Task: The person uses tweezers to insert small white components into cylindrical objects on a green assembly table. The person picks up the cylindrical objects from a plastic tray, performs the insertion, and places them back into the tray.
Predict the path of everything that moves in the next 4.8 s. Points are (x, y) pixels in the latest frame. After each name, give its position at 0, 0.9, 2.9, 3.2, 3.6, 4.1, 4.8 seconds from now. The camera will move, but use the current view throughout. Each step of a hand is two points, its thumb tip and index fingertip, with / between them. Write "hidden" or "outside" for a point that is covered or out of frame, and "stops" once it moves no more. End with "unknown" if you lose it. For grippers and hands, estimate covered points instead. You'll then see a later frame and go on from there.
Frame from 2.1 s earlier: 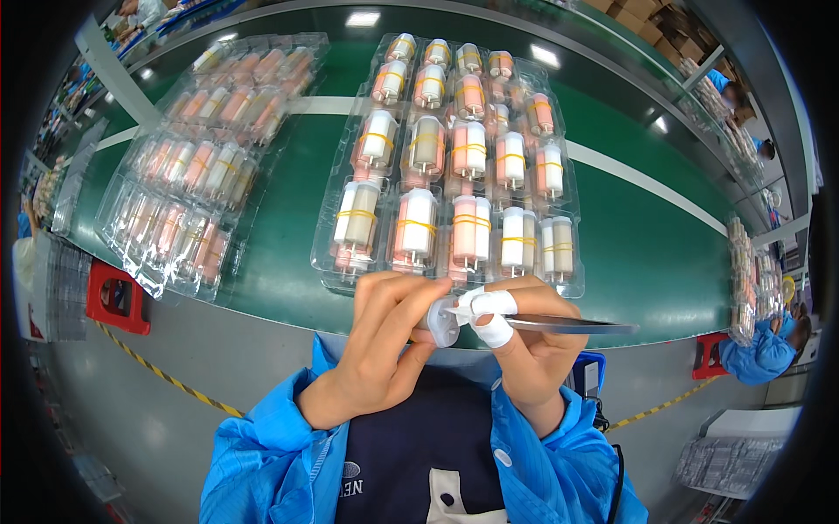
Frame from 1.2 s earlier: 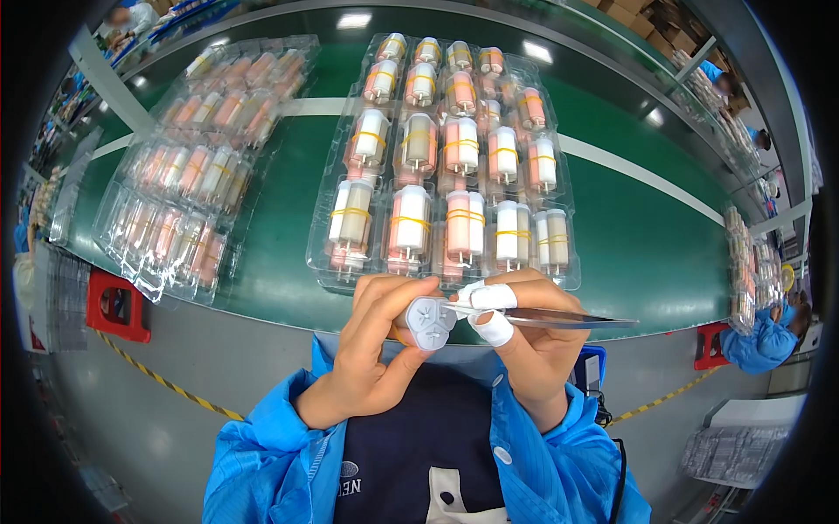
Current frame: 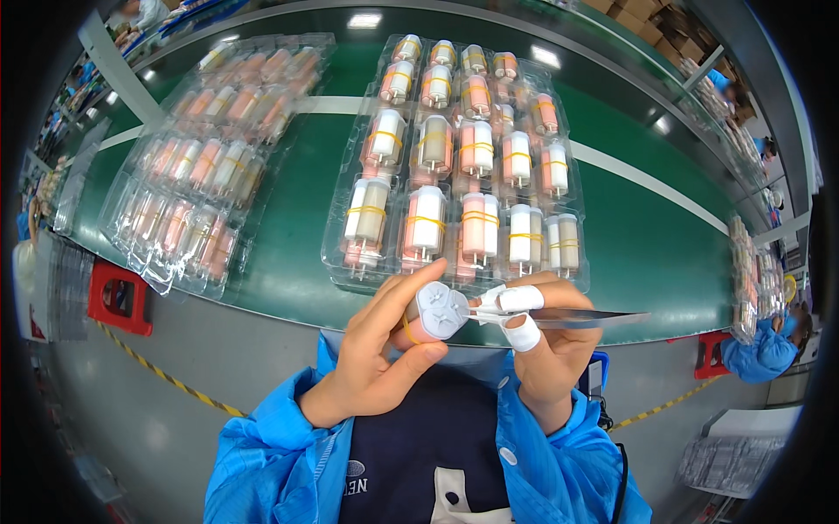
metal tweezers: (556, 316) (560, 333) (548, 308) (544, 310) (543, 313) (540, 319) (544, 328)
rubber-banded three-tube cylinder: (431, 316) (437, 327) (433, 320) (431, 322) (430, 323) (421, 326) (427, 341)
left hand: (446, 348)/(435, 267) (456, 359)/(451, 284) (440, 337)/(441, 286) (437, 339)/(440, 289) (437, 335)/(433, 290) (434, 342)/(423, 290) (424, 345)/(438, 314)
right hand: (502, 325)/(509, 297) (496, 333)/(506, 306) (490, 315)/(496, 286) (487, 317)/(492, 288) (484, 316)/(491, 293) (482, 323)/(488, 300) (476, 332)/(470, 319)

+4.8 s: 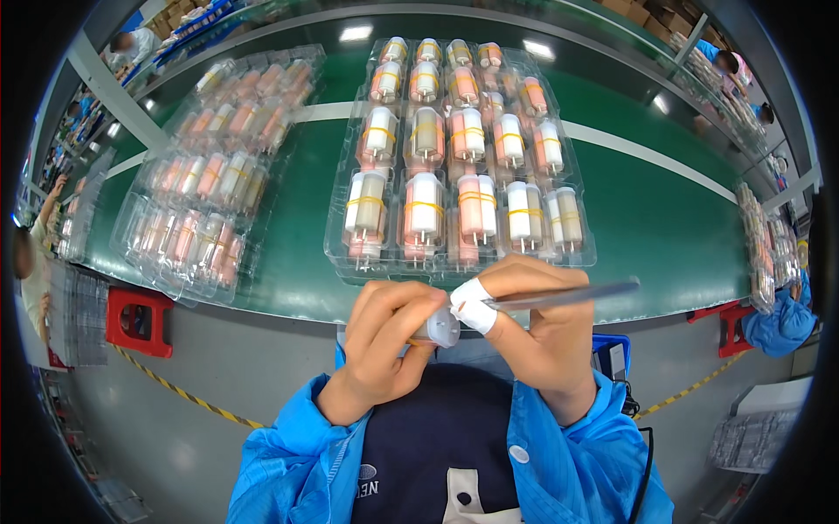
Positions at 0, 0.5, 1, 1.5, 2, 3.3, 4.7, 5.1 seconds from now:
metal tweezers: (548, 297) (552, 287) (551, 320) (540, 318) (535, 334) (534, 293) (533, 314) (529, 308)
left hand: (432, 332)/(440, 295) (434, 351)/(421, 281) (443, 338)/(433, 288) (431, 341)/(434, 299) (431, 341)/(433, 293) (434, 343)/(454, 299) (438, 341)/(425, 289) (432, 337)/(422, 288)
right hand: (478, 309)/(470, 294) (497, 305)/(496, 276) (492, 326)/(498, 301) (479, 327)/(483, 304) (473, 327)/(481, 306) (480, 311)/(471, 304) (470, 320)/(473, 301) (469, 314)/(470, 296)

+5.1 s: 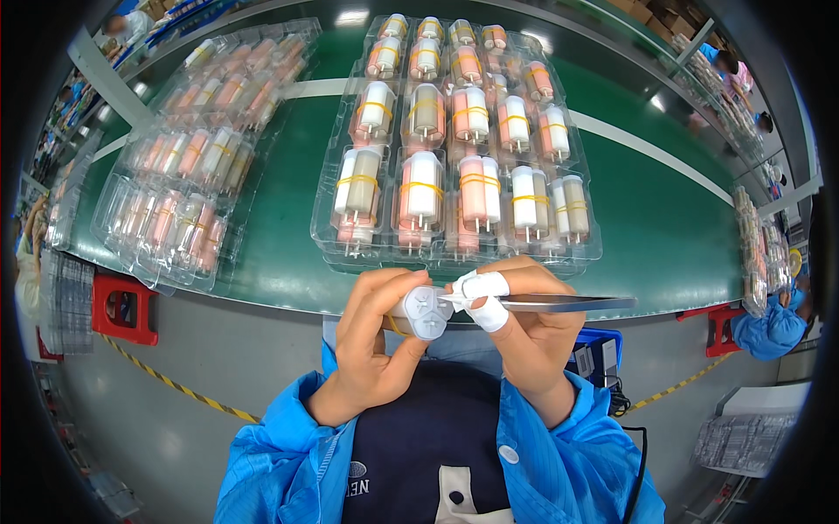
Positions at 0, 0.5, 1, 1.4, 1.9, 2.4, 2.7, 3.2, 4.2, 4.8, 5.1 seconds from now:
metal tweezers: (537, 303) (536, 301) (537, 301) (531, 307) (549, 302) (542, 321) (539, 311) (552, 293) (688, 168) (668, 187) (663, 185)
rubber-banded three-tube cylinder: (419, 313) (419, 316) (420, 315) (421, 317) (420, 317) (421, 320) (419, 316) (427, 304) (501, 172) (583, 152) (564, 163)
left hand: (427, 330)/(418, 276) (429, 332)/(418, 278) (424, 331)/(419, 278) (418, 331)/(429, 284) (432, 333)/(420, 277) (416, 331)/(420, 284) (423, 326)/(419, 276) (432, 329)/(437, 260) (502, 223)/(534, 128) (592, 189)/(594, 124) (565, 198)/(591, 133)
right hand: (471, 308)/(474, 287) (473, 307)/(476, 287) (469, 306)/(471, 290) (465, 310)/(461, 295) (484, 312)/(488, 291) (472, 315)/(472, 298) (468, 308)/(463, 293) (499, 302)/(503, 280) (657, 148)/(655, 139) (632, 167)/(636, 160) (625, 168)/(631, 160)

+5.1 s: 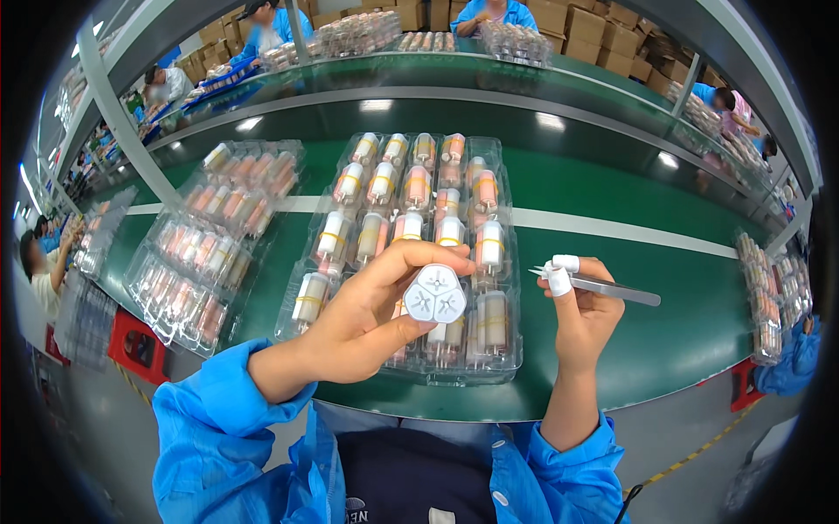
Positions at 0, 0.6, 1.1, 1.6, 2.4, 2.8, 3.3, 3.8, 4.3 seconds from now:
metal tweezers: (596, 284) (592, 286) (589, 286) (587, 285) (584, 284) (582, 286) (578, 286) (571, 352) (488, 379)
rubber-banded three-tube cylinder: (431, 296) (428, 305) (411, 309) (412, 313) (401, 338) (400, 348) (406, 341) (407, 344) (397, 362)
left hand: (436, 324)/(460, 265) (440, 317)/(454, 278) (435, 310)/(437, 286) (410, 312)/(437, 298) (448, 374)/(433, 321) (437, 353)/(422, 316) (423, 341)/(414, 310) (412, 348)/(410, 309) (400, 368)/(405, 327)
right hand: (551, 274)/(559, 264) (544, 277)/(552, 265) (541, 279)/(550, 267) (539, 279)/(548, 267) (536, 277)/(544, 267) (534, 278)/(542, 268) (532, 279)/(540, 269) (540, 339)/(548, 323) (431, 374)/(440, 353)

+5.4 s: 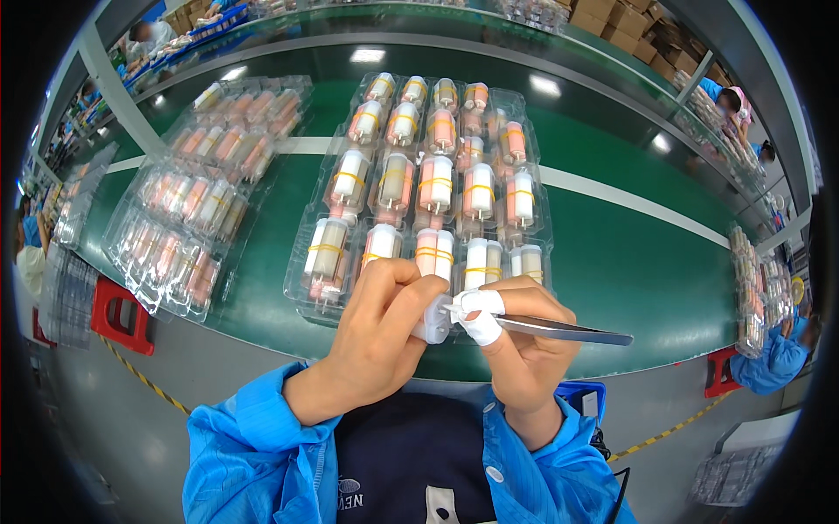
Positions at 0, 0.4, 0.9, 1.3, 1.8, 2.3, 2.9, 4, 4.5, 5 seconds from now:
metal tweezers: (540, 326) (649, 271) (611, 264) (609, 267) (616, 261) (609, 256) (568, 240) (478, 399) (474, 398) (473, 389)
rubber-banded three-tube cylinder: (431, 320) (424, 239) (513, 75) (511, 88) (508, 105) stops
rubber-banded three-tube cylinder: (208, 97) (208, 97) (208, 97) (208, 97) (214, 88) (216, 87) (157, 133) (378, 383) stops
left hand: (409, 322)/(441, 282) (440, 272)/(452, 196) (511, 99)/(504, 70) (535, 105)/(507, 82) (230, 92)/(213, 91) (214, 93)/(207, 84) (149, 138)/(182, 112) (389, 409)/(397, 351) stops
right hand: (469, 318)/(474, 300) (606, 254)/(614, 240) (569, 249)/(583, 240) (571, 252)/(581, 244) (589, 248)/(590, 248) (581, 245)/(589, 237) (541, 244)/(547, 242) (418, 400)/(421, 375) (419, 396)/(423, 372) (416, 387)/(421, 366)

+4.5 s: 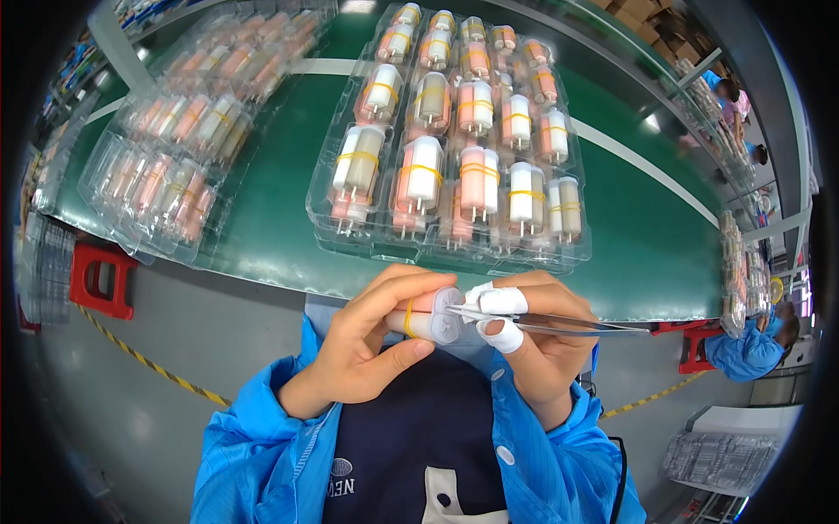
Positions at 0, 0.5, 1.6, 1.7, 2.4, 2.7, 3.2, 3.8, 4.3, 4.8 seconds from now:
metal tweezers: (548, 322) (543, 313) (549, 308) (545, 310) (533, 309) (532, 307) (535, 313) (533, 283) (538, 301) (536, 303)
left hand: (437, 351)/(452, 281) (435, 346)/(449, 276) (437, 334)/(436, 277) (438, 333)/(435, 277) (424, 320)/(433, 277) (425, 323)/(435, 278) (427, 323)/(437, 283) (430, 323)/(433, 278) (430, 326)/(428, 276) (428, 324)/(424, 277)
right hand: (482, 326)/(492, 295) (475, 317)/(484, 290) (485, 315)/(491, 283) (482, 316)/(490, 282) (469, 309)/(475, 286) (473, 308)/(478, 286) (470, 311)/(474, 293) (479, 293)/(479, 278) (476, 302)/(479, 279) (475, 301)/(477, 282)

